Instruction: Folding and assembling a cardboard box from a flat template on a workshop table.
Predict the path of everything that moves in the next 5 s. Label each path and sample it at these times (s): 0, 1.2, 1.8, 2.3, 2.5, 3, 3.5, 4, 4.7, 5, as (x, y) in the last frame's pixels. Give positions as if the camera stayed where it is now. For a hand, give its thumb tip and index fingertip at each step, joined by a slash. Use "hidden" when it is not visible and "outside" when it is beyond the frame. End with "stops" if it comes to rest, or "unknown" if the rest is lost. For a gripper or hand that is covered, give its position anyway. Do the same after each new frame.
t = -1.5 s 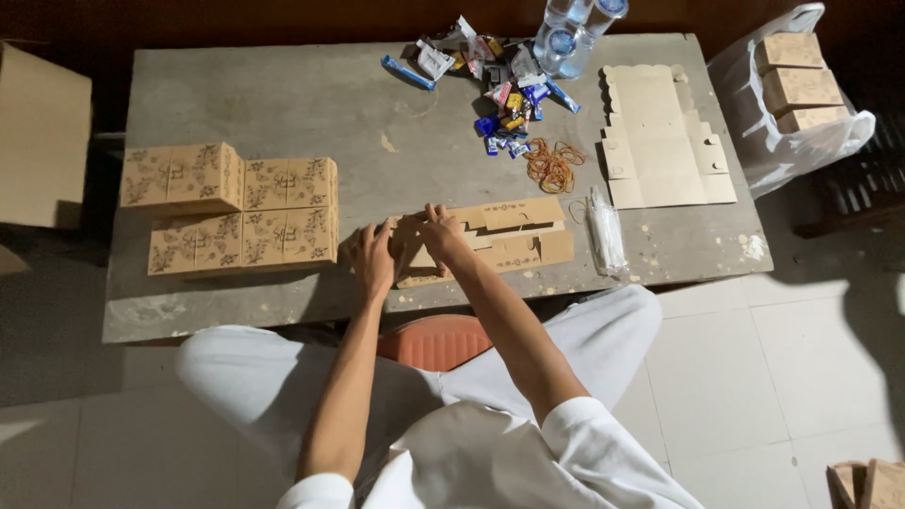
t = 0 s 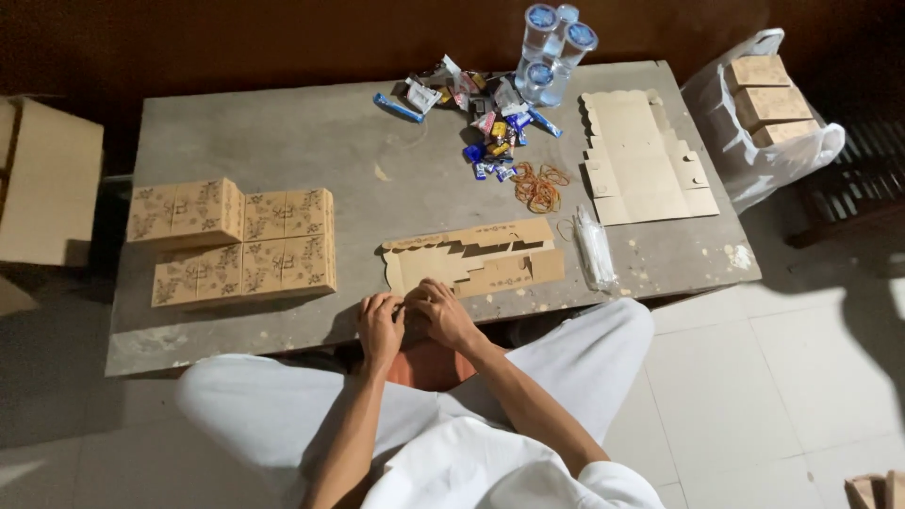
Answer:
left hand: (401, 311)/(402, 304) (404, 312)/(399, 307) (400, 309)/(399, 304) (396, 309)/(386, 301) (403, 310)/(390, 307) (404, 309)/(389, 306) (403, 307)/(392, 305) (411, 313)/(408, 303) (406, 290)/(402, 288) (416, 245)/(396, 242)
right hand: (422, 320)/(410, 305) (420, 302)/(416, 297) (418, 304)/(416, 297) (417, 303)/(416, 298) (417, 304)/(416, 298) (417, 305)/(416, 299) (417, 303)/(416, 297) (420, 306)/(418, 301) (413, 305)/(420, 301) (412, 304)/(418, 303)

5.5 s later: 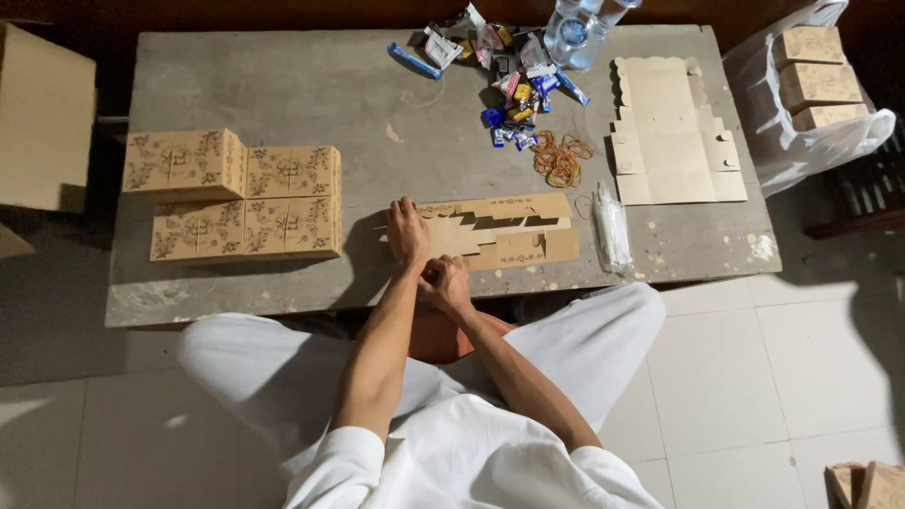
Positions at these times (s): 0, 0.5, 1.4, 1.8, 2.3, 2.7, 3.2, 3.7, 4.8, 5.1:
left hand: (414, 217)/(410, 209) (425, 206)/(408, 202) (420, 215)/(420, 213) (414, 229)/(415, 211) (420, 238)/(418, 211) (414, 257)/(419, 232) (410, 284)/(421, 253) (418, 302)/(425, 264) (419, 317)/(420, 295) (424, 298)/(415, 274)
right hand: (414, 279)/(425, 276) (417, 278)/(425, 278) (423, 275)/(428, 259) (424, 272)/(422, 264) (418, 280)/(421, 273) (422, 274)/(420, 266) (423, 278)/(420, 267) (428, 275)/(418, 264) (437, 269)/(432, 249) (527, 234)/(533, 221)

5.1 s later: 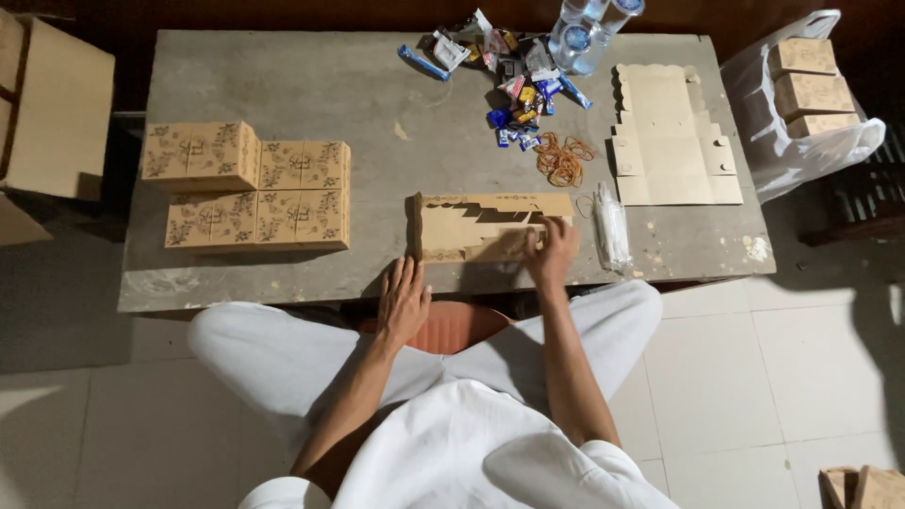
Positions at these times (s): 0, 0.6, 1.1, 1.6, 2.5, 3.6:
partly folded brown cardboard box template: (492, 228) (479, 221) (429, 212) (426, 218) (448, 198) (454, 208)
left hand: (429, 288)/(421, 265) (417, 271)/(416, 241) (437, 305)/(444, 292) (450, 284)/(441, 259) (447, 275)/(447, 259) (444, 283)/(449, 257)
right hand: (531, 229)/(537, 215) (507, 261)/(533, 246) (457, 281)/(460, 276) (484, 259)/(494, 227) (473, 285)/(479, 262) (475, 273)/(487, 258)

